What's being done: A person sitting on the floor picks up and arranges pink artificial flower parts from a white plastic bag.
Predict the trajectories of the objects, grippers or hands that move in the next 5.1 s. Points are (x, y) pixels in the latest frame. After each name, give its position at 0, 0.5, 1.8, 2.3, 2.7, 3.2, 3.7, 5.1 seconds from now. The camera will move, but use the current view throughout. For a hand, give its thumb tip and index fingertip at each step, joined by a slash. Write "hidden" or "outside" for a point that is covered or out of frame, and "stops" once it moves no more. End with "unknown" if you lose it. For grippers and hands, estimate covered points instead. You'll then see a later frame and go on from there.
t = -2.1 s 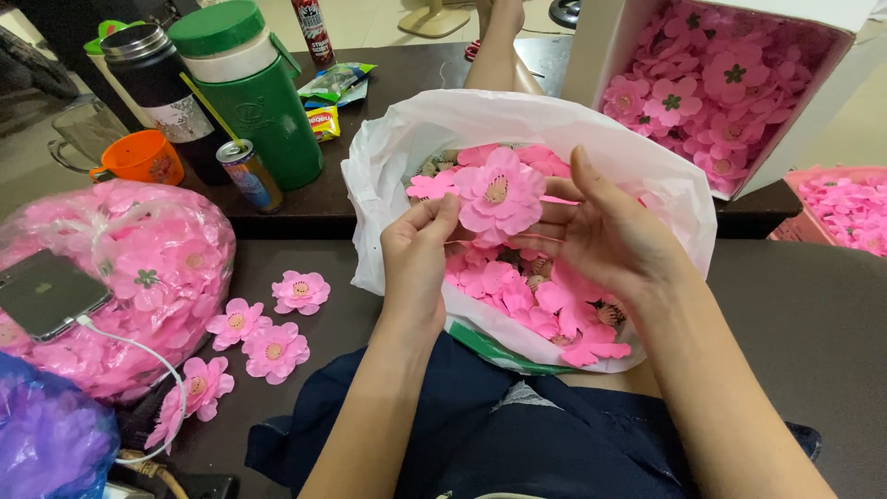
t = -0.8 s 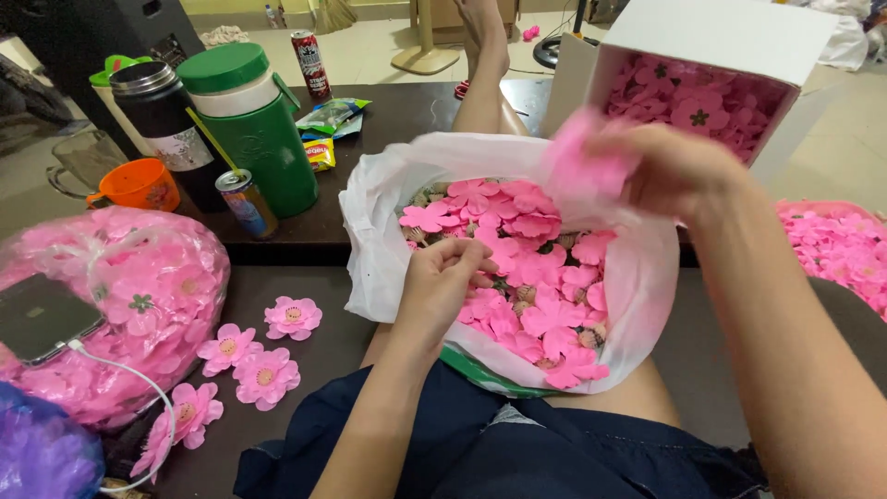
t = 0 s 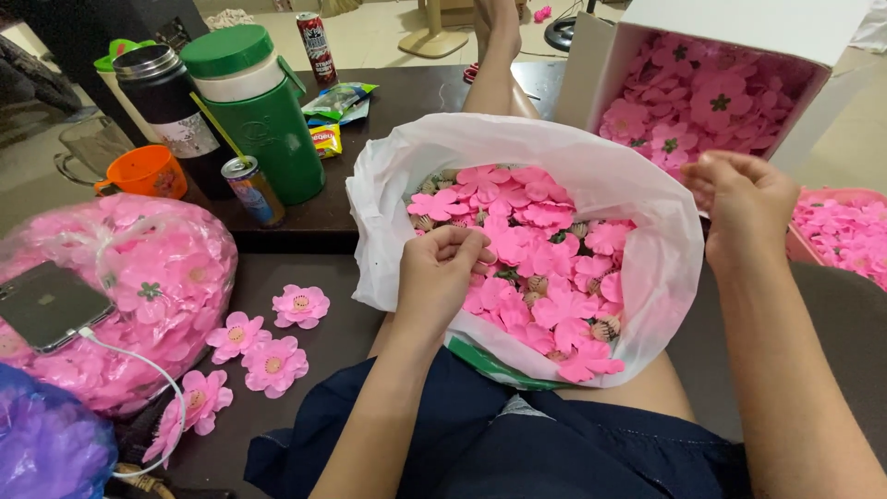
left hand: (480, 240)/(490, 243) (491, 268)/(485, 259) (485, 249)/(475, 238) (484, 263)/(492, 263) (490, 260)/(499, 259) stops
right hand: (710, 161)/(709, 159) (557, 175)/(554, 181) (490, 231)/(490, 234) (496, 259)/(493, 248) (507, 255)/(497, 250) stops

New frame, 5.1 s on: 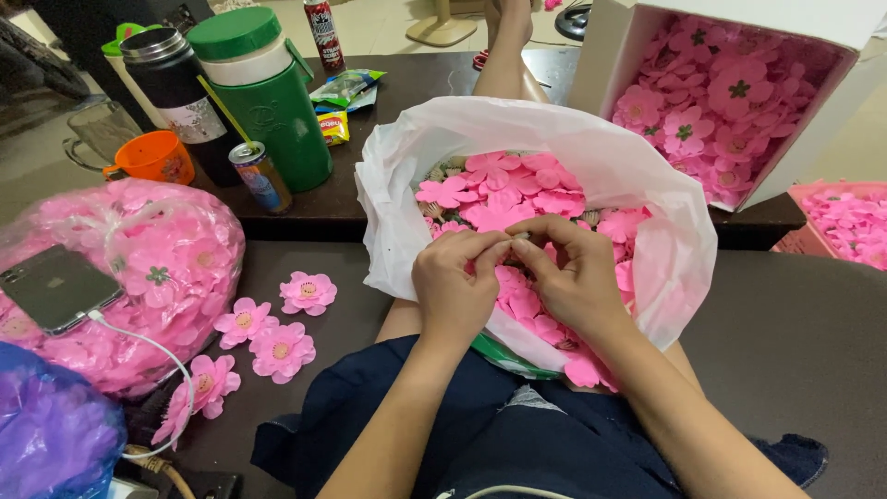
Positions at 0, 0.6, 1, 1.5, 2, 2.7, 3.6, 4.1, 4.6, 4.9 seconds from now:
small beige flower stamen: (518, 238) (608, 217) (591, 213) (584, 213) hidden hidden hidden hidden (539, 227) (537, 229)
small pink petal layer: hidden hidden hidden hidden hidden hidden (568, 209) (552, 203) (518, 213) (525, 210)
left hand: (502, 241)/(508, 240) (461, 234)/(478, 232) (540, 272)/(539, 265) (545, 262)/(537, 224) (555, 228)/(542, 222) (549, 210)/(521, 241) (540, 215)/(508, 252) (563, 219)/(550, 217) (516, 214)/(515, 200) (509, 206)/(518, 201)
right hand: (516, 243)/(508, 234) (594, 218)/(599, 204) (602, 208)/(599, 193) (583, 211)/(580, 200) (578, 215)/(576, 205) (564, 225)/(565, 211) (596, 208)/(598, 207) (576, 210)/(584, 206) (531, 237)/(539, 216) (528, 240)/(539, 225)

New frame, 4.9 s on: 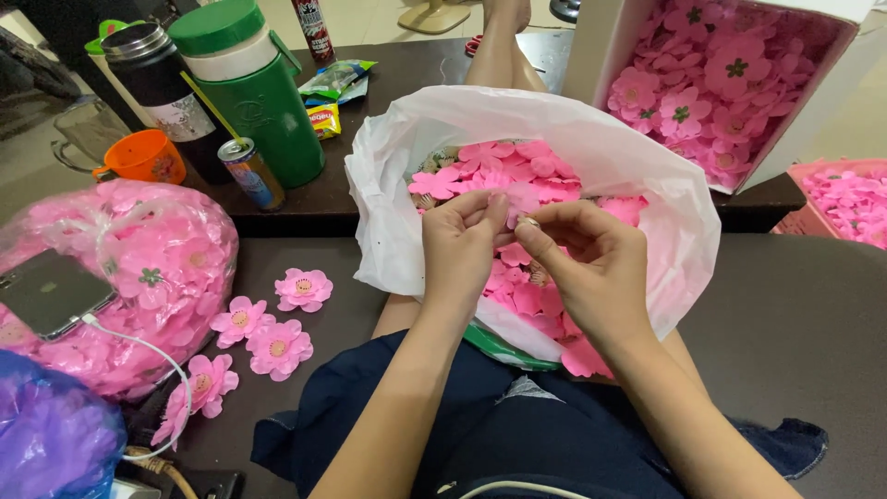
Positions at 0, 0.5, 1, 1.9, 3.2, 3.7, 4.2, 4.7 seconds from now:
small beige flower stamen: (527, 223) (530, 218) (530, 221) hidden (547, 215) (558, 213) (561, 212) (570, 214)
small pink petal layer: (514, 204) (523, 204) (531, 208) (517, 206) (575, 214) stops
large pink petal layer: hidden hidden hidden hidden hidden (490, 197) (498, 207) (509, 224)
left hand: (498, 200)/(507, 194) (513, 204)/(527, 198) (517, 209)/(528, 201) (511, 209)/(530, 197) (499, 208)/(477, 197) (514, 229)/(466, 173) (501, 205)/(480, 205) (492, 206)/(489, 230)
right hand: (517, 235)/(528, 218) (519, 228)/(534, 214) (513, 228)/(530, 219) (507, 218)/(528, 206) (552, 215)/(566, 197) (552, 212)/(567, 199) stops

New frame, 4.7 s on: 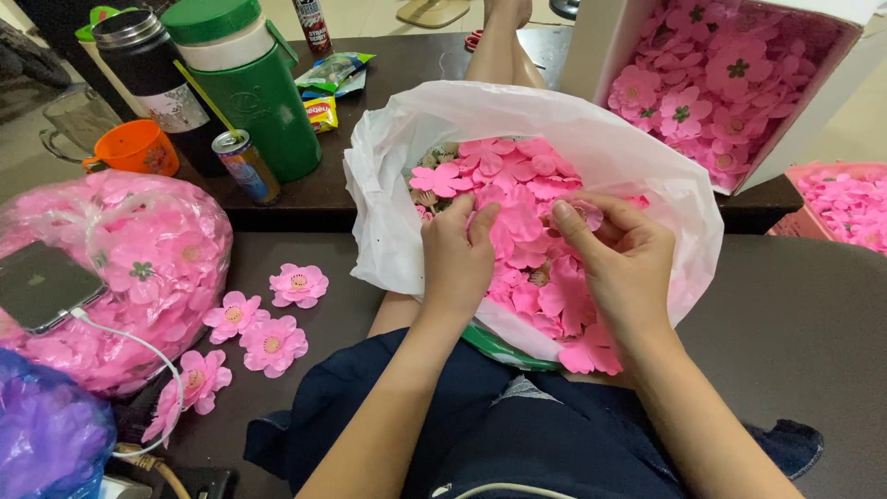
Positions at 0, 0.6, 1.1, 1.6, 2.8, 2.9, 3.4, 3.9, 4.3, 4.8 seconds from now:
small beige flower stamen: (572, 212) (595, 218) (613, 209) (559, 208) hidden hidden hidden hidden hidden hidden
small pink petal layer: (583, 213) (601, 215) (617, 208) (583, 206) (536, 227) (536, 227) hidden hidden hidden hidden
large pink petal layer: (510, 222) (522, 222) (552, 198) (506, 210) (512, 211) (512, 212) (544, 210) (537, 209) (550, 206) (561, 196)
left hand: (493, 202)/(489, 227) (513, 198)/(502, 212) (516, 196)/(514, 187) (493, 202)/(484, 197) (511, 213)/(514, 194) (514, 202)/(520, 198) (528, 206)/(531, 200) (527, 210)/(536, 191) (518, 225)/(528, 180) (515, 232)/(535, 198)
right hand: (558, 205)/(569, 193) (558, 213)/(597, 190) (588, 209)/(610, 189) (568, 208)/(569, 188) (510, 233)/(533, 216) (510, 236)/(532, 220) (522, 220)/(546, 220) (527, 217)/(550, 213) (540, 212)/(562, 206) (522, 227)/(550, 212)

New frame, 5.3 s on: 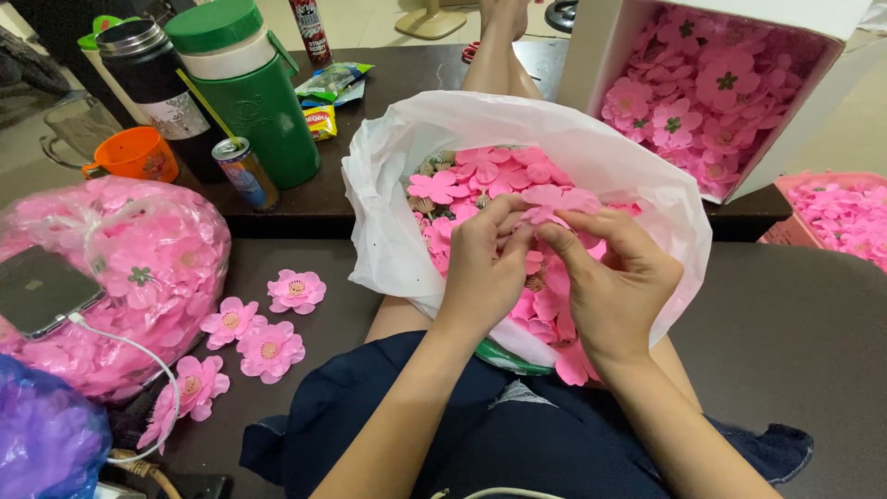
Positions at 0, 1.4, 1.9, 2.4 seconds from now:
large pink petal layer: (559, 202) (521, 208) (521, 218) (521, 217)
left hand: (529, 225)/(541, 211) (511, 224)/(508, 219) (505, 219)/(505, 206) (515, 208)/(512, 198)
right hand: (534, 224)/(561, 212) (550, 233)/(561, 214) (508, 251)/(529, 235) (510, 253)/(531, 238)

